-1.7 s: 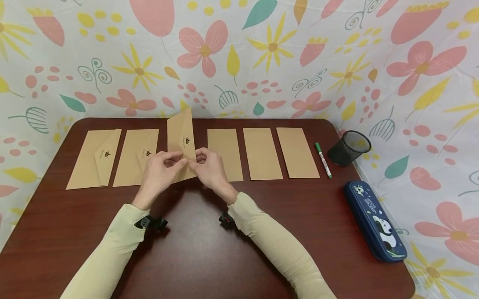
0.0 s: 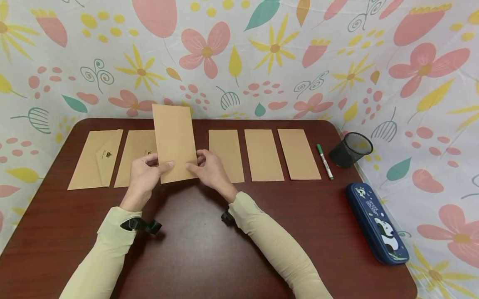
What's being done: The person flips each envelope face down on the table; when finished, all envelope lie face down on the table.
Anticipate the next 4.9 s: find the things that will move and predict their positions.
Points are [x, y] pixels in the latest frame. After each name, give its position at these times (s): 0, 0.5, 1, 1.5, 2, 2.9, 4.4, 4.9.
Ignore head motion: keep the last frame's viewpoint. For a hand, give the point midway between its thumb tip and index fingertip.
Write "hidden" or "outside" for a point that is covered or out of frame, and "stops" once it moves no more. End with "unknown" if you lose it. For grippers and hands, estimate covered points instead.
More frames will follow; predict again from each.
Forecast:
brown paper envelope: [176, 143] [179, 146] [181, 152] [184, 154] stops
left hand: [179, 160] [176, 160] [178, 162] [181, 166] [178, 168] [157, 154] [134, 163] [143, 158]
right hand: [199, 159] [199, 164] [202, 171] [207, 171] [205, 170] [171, 164] [163, 168] [163, 166]

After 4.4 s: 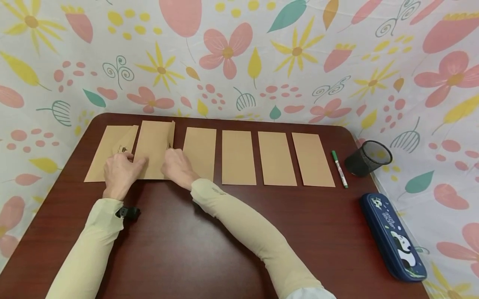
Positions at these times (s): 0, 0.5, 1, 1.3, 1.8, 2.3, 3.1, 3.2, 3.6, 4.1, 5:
brown paper envelope: [153, 149] [152, 148] [150, 146] [152, 146] [155, 140] [157, 137] [154, 130] [152, 129] [150, 132] [150, 136] [156, 149]
left hand: [149, 160] [158, 155] [156, 153] [156, 154] [155, 153] [163, 146] [152, 147] [151, 148] [151, 149] [148, 149] [150, 158]
right hand: [177, 166] [177, 165] [175, 158] [174, 162] [171, 159] [165, 154] [156, 156] [157, 155] [169, 150] [172, 151] [176, 166]

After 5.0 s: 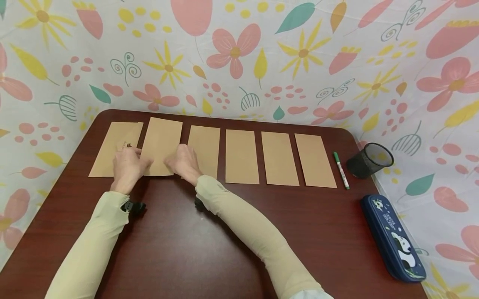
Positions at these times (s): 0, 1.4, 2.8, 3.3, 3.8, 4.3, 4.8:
brown paper envelope: [115, 148] [115, 148] [118, 146] [117, 145] [111, 140] [108, 135] [110, 135]
left hand: [154, 155] [155, 161] [99, 159] [104, 156] [112, 150] stops
right hand: [181, 164] [176, 162] [129, 162] [138, 160] [139, 156] [135, 146] [132, 149]

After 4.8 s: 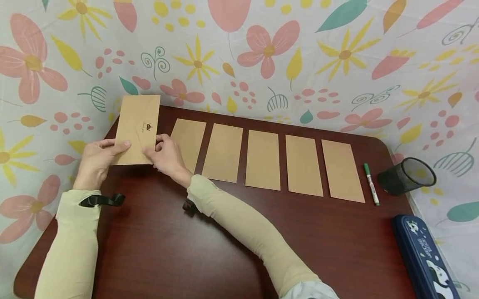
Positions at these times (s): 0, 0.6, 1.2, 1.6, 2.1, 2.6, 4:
brown paper envelope: [137, 130] [141, 124] [129, 114] [127, 116] [131, 120] [129, 127] [140, 142]
left hand: [136, 142] [146, 135] [144, 135] [135, 135] [129, 134] [125, 135] [132, 148]
right hand: [156, 144] [153, 140] [140, 145] [139, 144] [157, 137] [154, 145] [156, 158]

